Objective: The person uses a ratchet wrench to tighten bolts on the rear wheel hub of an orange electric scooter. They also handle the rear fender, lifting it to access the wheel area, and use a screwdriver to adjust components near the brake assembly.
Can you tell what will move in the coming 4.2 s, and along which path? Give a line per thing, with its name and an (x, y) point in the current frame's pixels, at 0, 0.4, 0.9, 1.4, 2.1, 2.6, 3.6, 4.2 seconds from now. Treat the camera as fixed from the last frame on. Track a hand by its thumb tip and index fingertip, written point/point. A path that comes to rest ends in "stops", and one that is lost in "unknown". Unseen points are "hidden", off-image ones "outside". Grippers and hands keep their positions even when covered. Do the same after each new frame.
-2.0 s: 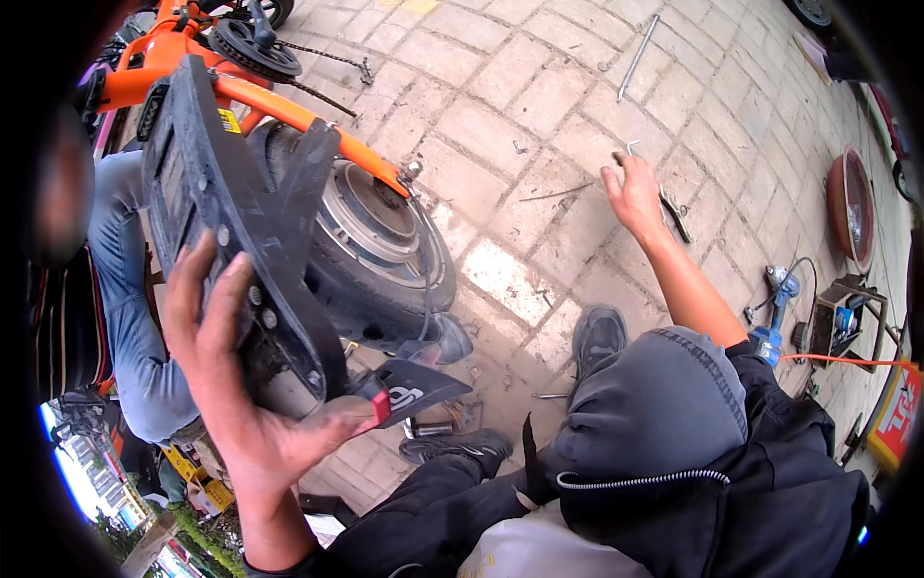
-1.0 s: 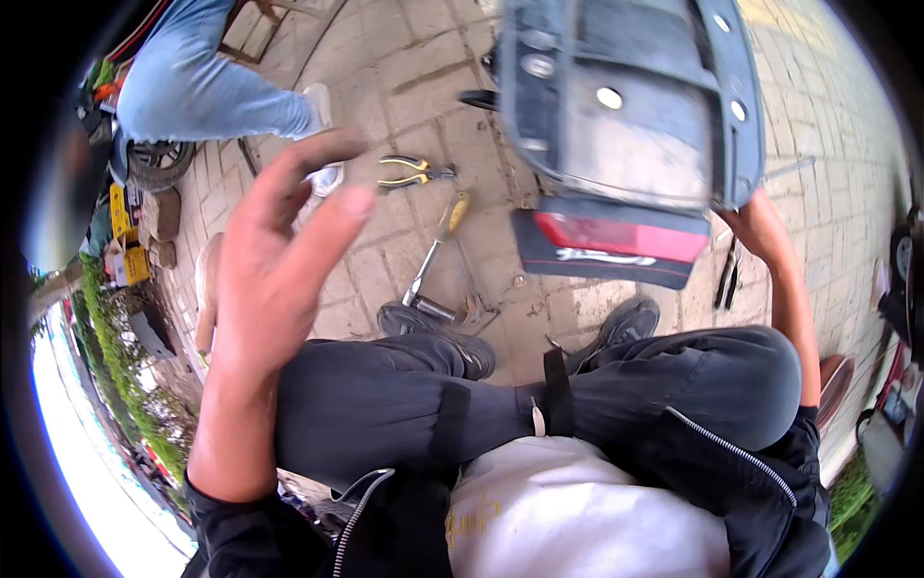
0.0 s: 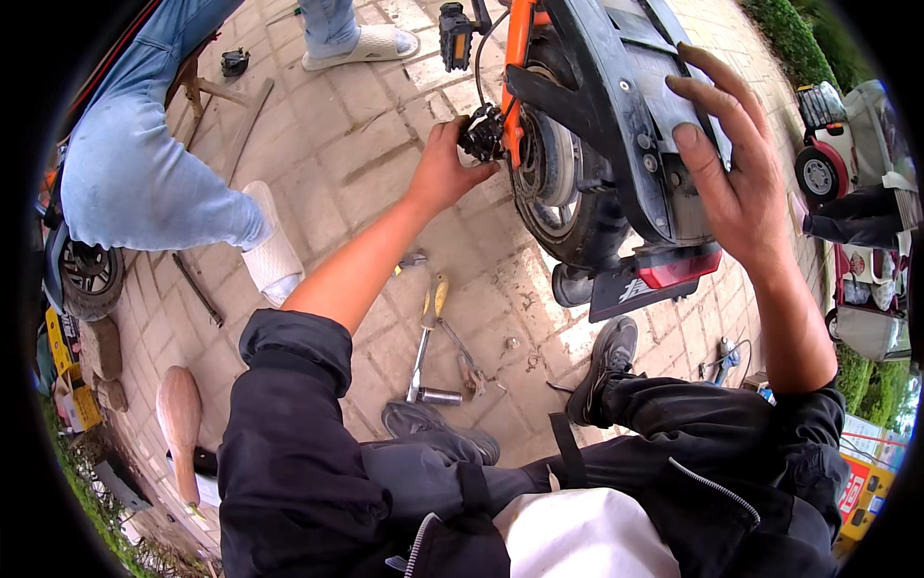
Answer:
orange electric scooter: (614, 116) (616, 121) (620, 125) (629, 131) (604, 115) (613, 102) (618, 108) (618, 108)
black brake caliper: (482, 134) (498, 162) (532, 166) (536, 159) (531, 152) (540, 153) (531, 158) (541, 148)
left hand: (492, 167)/(468, 119) (480, 170)/(492, 160) (536, 189)/(518, 162) (532, 183)/(523, 157) (536, 171)/(518, 163) (546, 179)/(526, 159) (482, 173)/(488, 178) (516, 181)/(521, 176)
right hand: (679, 135)/(676, 91) (663, 131)/(661, 85) (667, 145)/(669, 101) (666, 143)/(671, 99) (676, 136)/(674, 95) (697, 144)/(692, 105) (540, 189)/(550, 181) (534, 170)/(559, 158)

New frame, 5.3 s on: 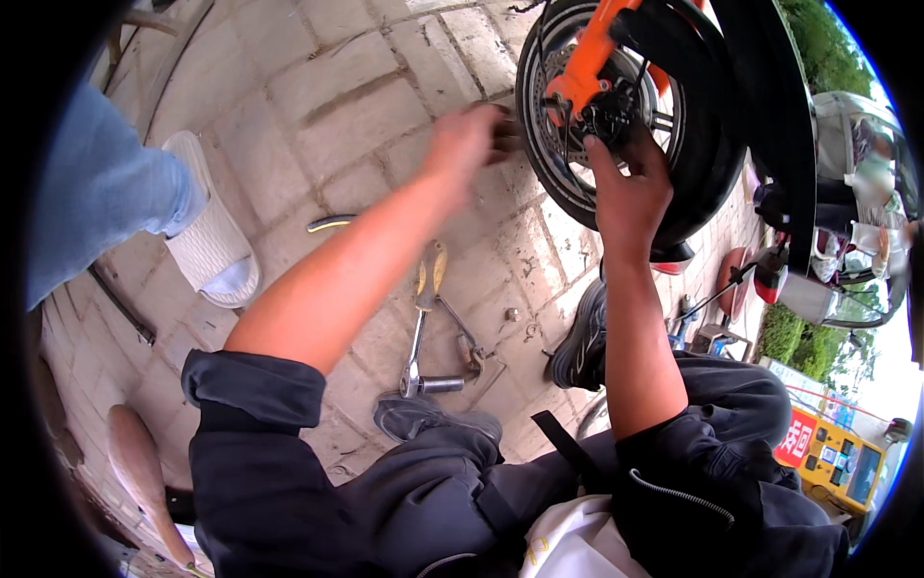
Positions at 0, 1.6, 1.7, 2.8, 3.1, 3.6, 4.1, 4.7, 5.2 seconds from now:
orange electric scooter: (693, 94) (693, 94) (693, 94) (693, 94) (693, 94) (693, 94) (693, 94) (693, 94) (691, 114)
black brake caliper: (611, 113) (633, 147) stops
metal washer: hidden hidden hidden (512, 253) (521, 243) (528, 227) (530, 160) (530, 100) (524, 94)
left hand: (495, 114)/(508, 117) (376, 293)/(372, 275) (416, 298)/(410, 279) (496, 262)/(506, 239) (521, 247)/(523, 224) (525, 210)/(516, 215) (536, 199)/(521, 176) (531, 97)/(519, 94) (527, 101)/(508, 92)
right hand: (591, 144)/(629, 124) (597, 240)/(601, 222) (591, 262)/(591, 246) (520, 262)/(518, 251) (534, 255)/(528, 240) (546, 232)/(527, 229) (548, 239)/(529, 224) (823, 340)/(815, 297) (831, 160)/(826, 125)

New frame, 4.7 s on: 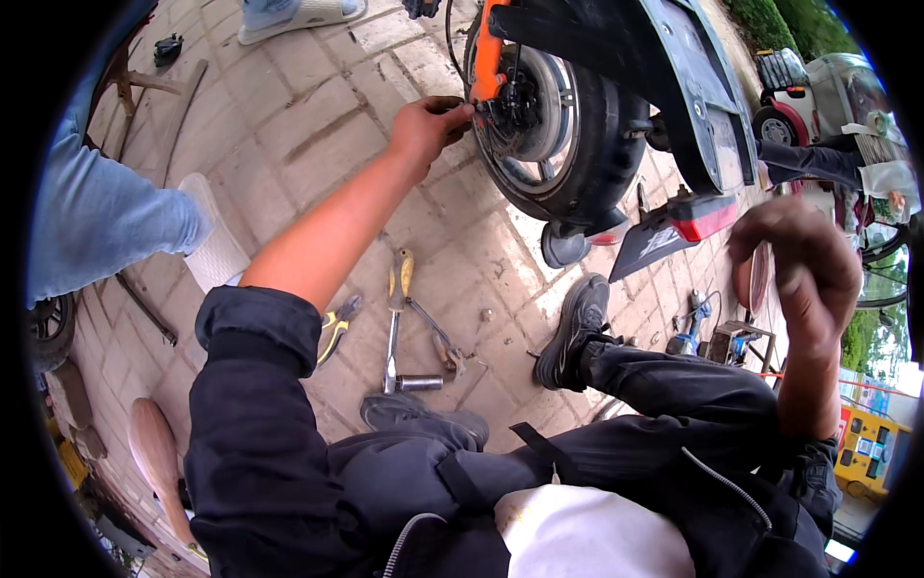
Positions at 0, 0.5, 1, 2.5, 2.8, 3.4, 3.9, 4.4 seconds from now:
orange electric scooter: (614, 79) (618, 84) outside (596, 52) (602, 60) (602, 60) (602, 60) (611, 83)
left hand: (471, 106)/(467, 107) (468, 110)/(457, 106) (453, 125)/(448, 115) (474, 121)/(471, 105) (491, 128)/(490, 113) (480, 125)/(475, 110) (463, 299)/(464, 283) (490, 245)/(481, 240)
right hand: (783, 285)/(761, 231) (762, 73)/(747, 37) (705, 97)/(703, 69) (762, 98)/(757, 69) (898, 383)/(902, 379) (818, 529)/(811, 533) (800, 169)/(793, 122) (733, 111)/(721, 57)

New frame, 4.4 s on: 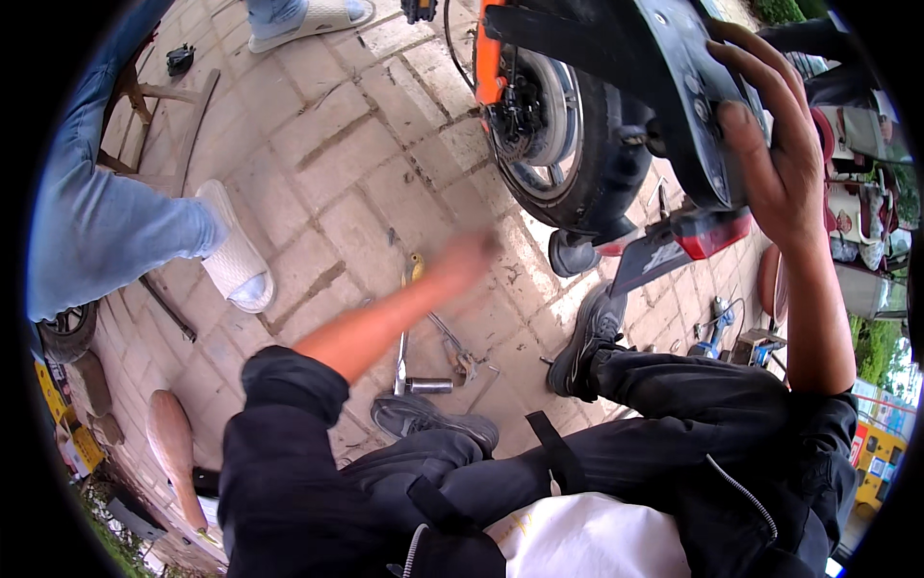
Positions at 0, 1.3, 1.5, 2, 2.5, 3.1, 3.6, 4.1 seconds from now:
orange electric scooter: (614, 79) (613, 76) (599, 77) (581, 62) (545, 31) (543, 28) (556, 41) (535, 18)
left hand: (498, 250)/(490, 245) (468, 108)/(463, 106) (455, 95)/(456, 106) (455, 99)/(453, 108) (447, 102)/(446, 120) (448, 111)/(447, 111) (450, 113)/(452, 121) (441, 108)/(441, 122)
right hand: (738, 106)/(722, 46) (721, 90)/(718, 47) (717, 91)/(717, 50) (714, 97)/(717, 58) (693, 92)/(703, 55) (691, 19)/outside (700, 8)/outside (671, 9)/outside

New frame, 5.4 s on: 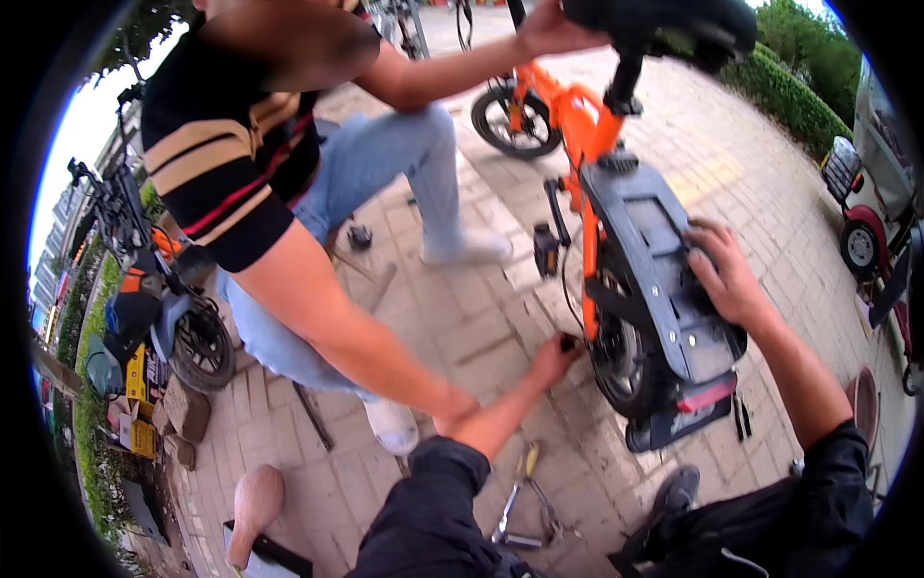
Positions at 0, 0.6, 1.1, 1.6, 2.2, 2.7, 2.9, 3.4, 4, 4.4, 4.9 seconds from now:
orange electric scooter: (635, 267) (649, 300) (659, 328) (629, 278) (641, 273) (651, 270) (654, 272) (654, 269) (657, 267) hidden hidden
left hand: (583, 346)/(578, 342) (582, 335)/(581, 335) (572, 330)/(574, 354) (555, 335)/(561, 356) (563, 328)/(562, 352) (563, 331)/(562, 350) (564, 333)/(564, 345) (562, 330)/(565, 337) stops

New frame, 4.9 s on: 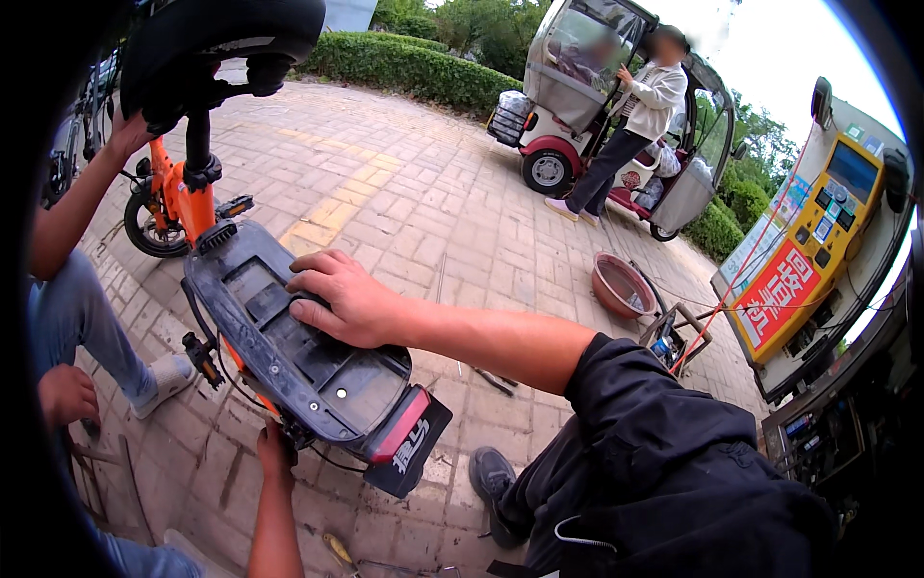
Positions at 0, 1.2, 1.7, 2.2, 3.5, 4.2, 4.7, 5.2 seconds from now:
orange electric scooter: hidden (296, 373) (307, 370) (304, 374) (344, 387) (318, 349) (327, 348) (326, 353)
rusty metal kickstand: outside outside outside outside (432, 574) (288, 437) (288, 427) (289, 424)
left hand: (272, 423)/(278, 424) (294, 441)/(281, 428) (300, 426)/(287, 412) (283, 441)/(271, 434) outside/(420, 568) (284, 456)/(281, 448) (278, 437)/(276, 424) (280, 433)/(278, 420)

